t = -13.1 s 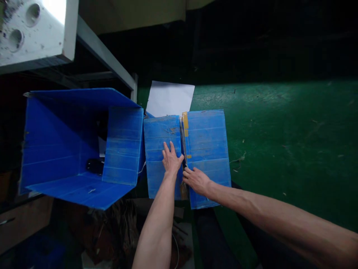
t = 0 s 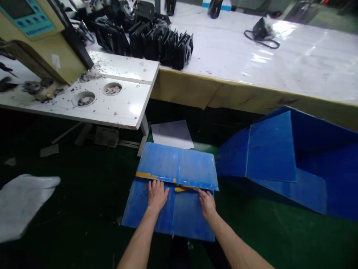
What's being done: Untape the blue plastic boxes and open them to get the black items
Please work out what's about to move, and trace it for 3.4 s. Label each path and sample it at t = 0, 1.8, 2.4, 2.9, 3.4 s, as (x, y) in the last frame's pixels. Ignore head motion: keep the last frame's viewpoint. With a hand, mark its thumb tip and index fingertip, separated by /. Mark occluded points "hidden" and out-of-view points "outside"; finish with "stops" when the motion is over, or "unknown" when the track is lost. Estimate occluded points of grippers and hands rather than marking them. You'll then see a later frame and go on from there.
blue plastic box with taped flaps: (172, 191) (175, 187) (177, 190) (174, 198) (174, 198)
strip of brown packing tape: (182, 190) (182, 190) (182, 190) (174, 193) (176, 195)

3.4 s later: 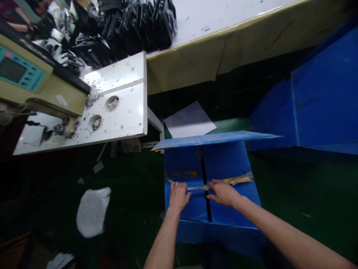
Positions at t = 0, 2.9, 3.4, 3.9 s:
strip of brown packing tape: (206, 186) hidden hidden (254, 177)
right hand: (208, 193)/(208, 187) (158, 174)/(158, 175) unknown

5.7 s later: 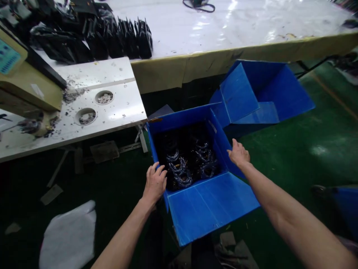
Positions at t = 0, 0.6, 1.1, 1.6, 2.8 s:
left hand: (165, 177)/(167, 172) (161, 164)/(168, 162) unknown
right hand: (229, 149)/(234, 139) (219, 143)/(217, 132) (242, 129)/(242, 124) (215, 132)/(224, 122) outside/(11, 112)

